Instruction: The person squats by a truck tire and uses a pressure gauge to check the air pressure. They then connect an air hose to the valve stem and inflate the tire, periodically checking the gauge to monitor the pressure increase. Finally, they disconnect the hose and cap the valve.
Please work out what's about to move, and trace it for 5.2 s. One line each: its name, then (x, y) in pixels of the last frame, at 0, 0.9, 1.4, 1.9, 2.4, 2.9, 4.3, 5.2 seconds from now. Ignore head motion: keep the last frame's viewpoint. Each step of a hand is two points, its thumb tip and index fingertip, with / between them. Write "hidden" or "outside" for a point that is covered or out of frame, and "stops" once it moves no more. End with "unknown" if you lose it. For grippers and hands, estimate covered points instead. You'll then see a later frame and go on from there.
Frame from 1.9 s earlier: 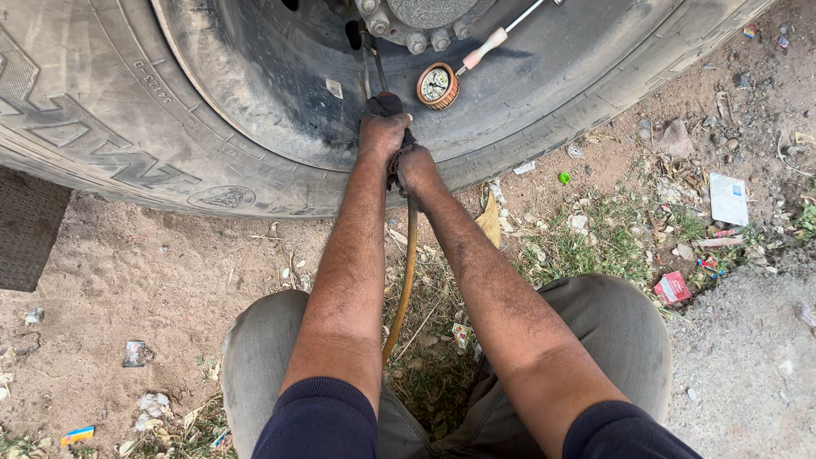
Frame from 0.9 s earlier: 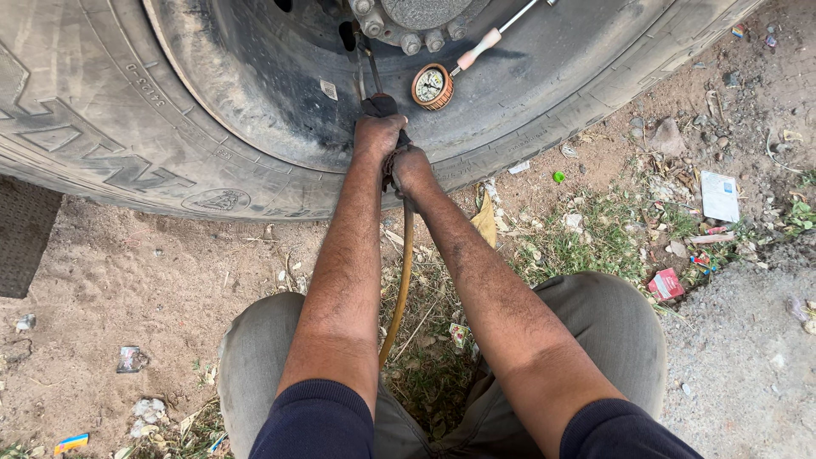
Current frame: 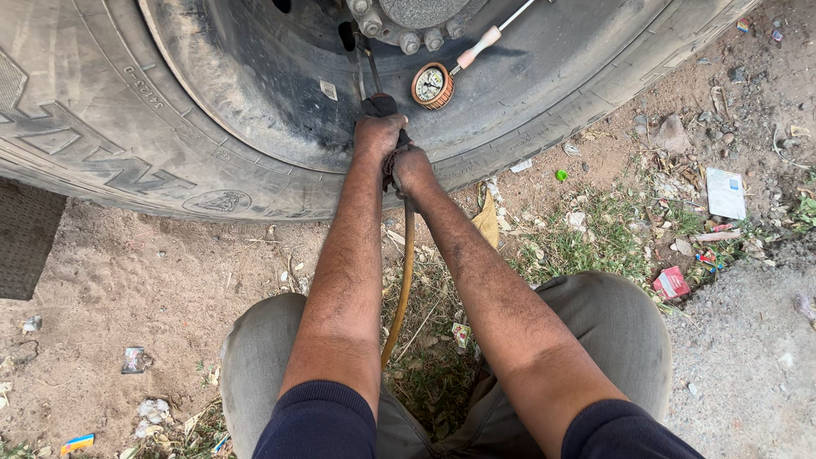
yellow air hose with metal inflator chuck: (409, 217) (414, 217) (403, 219) (401, 225) (405, 227) (413, 226) (405, 259) (415, 267)
dark cloth rag: (381, 108) (384, 109) (323, 67) (368, 96) (379, 96) (363, 82) (386, 240) (420, 252)
left hand: (404, 120)/(402, 124) (407, 118)/(405, 123) (338, 52)/(321, 60) (380, 96)/(379, 106) (387, 99)/(388, 110) (377, 92)/(359, 81) (392, 213)/(396, 210) (430, 223)/(433, 223)
right hand: (397, 151)/(390, 161) (402, 149)/(395, 160) (387, 142)/(380, 163) (381, 143)/(379, 170) (394, 133)/(380, 157) (404, 116)/(391, 146) (379, 132)/(374, 159) (378, 110)/(368, 134)

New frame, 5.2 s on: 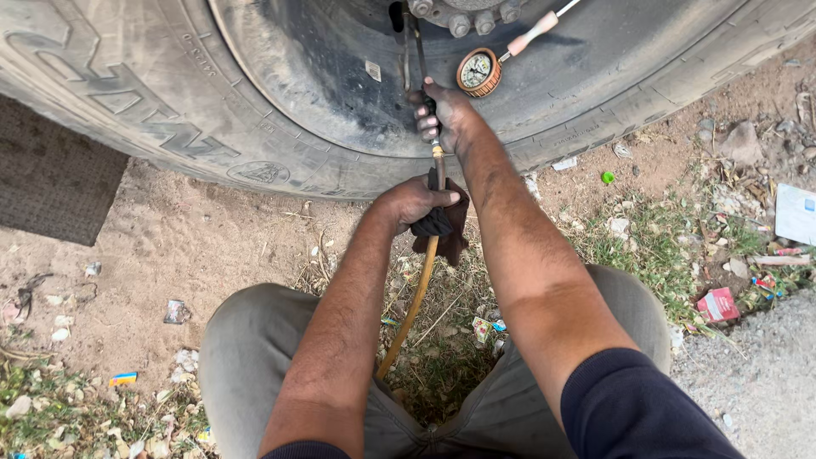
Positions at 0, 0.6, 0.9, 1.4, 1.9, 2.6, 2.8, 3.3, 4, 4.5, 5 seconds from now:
dark cloth rag: (442, 222) (440, 204) (451, 213) (449, 209) (455, 210) (460, 209) stops
left hand: (457, 194)/(460, 196) (432, 148)/(454, 162) (434, 148)/(449, 167) (433, 152)/(451, 173) (440, 150)/(459, 173) (443, 149)/(461, 171) (445, 149)/(463, 171) stops
right hand: (427, 77)/(413, 99) (427, 87)/(422, 106) (430, 86)/(425, 108) (428, 91)/(425, 113) (424, 106)/(428, 110) (429, 105)/(432, 111) (430, 102)/(434, 109) stops

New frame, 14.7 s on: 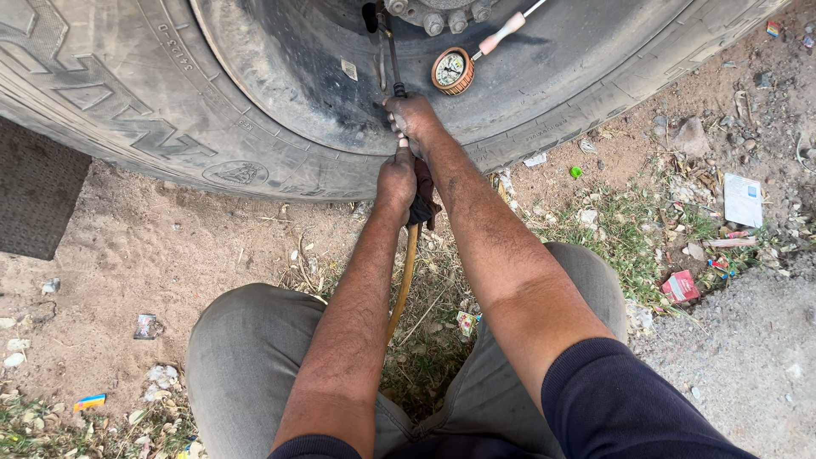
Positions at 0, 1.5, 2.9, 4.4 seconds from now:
yellow air hose with metal inflator chuck: (413, 229) (410, 234) (369, 251) (373, 282)
dark cloth rag: (422, 204) (419, 207) (429, 59) (429, 146)
left hand: (401, 145)/(423, 167) (397, 147)/(420, 170) (439, 78)/(431, 38) (448, 81)/(437, 83)
right hand: (384, 104)/(388, 108) (382, 106)/(385, 114) (325, 117)/(336, 121) (310, 151)/(323, 141)

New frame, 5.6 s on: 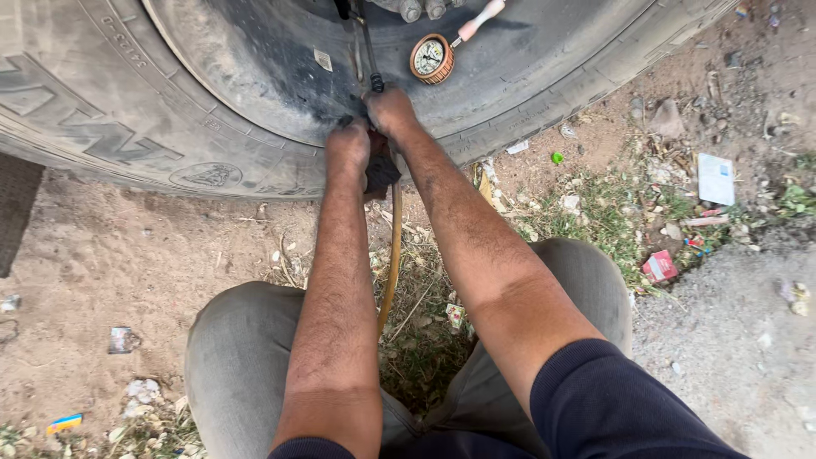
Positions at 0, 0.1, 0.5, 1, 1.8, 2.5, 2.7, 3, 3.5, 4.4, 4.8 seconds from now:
dark cloth rag: (380, 171) (378, 169) (379, 171) (388, 172) (402, 180) stops
left hand: (360, 118)/(368, 122) (359, 111)/(369, 123) (362, 117)/(367, 121) (372, 128)/(386, 133) (371, 129)/(389, 138) (367, 127)/(385, 134) (367, 127)/(386, 135) stops

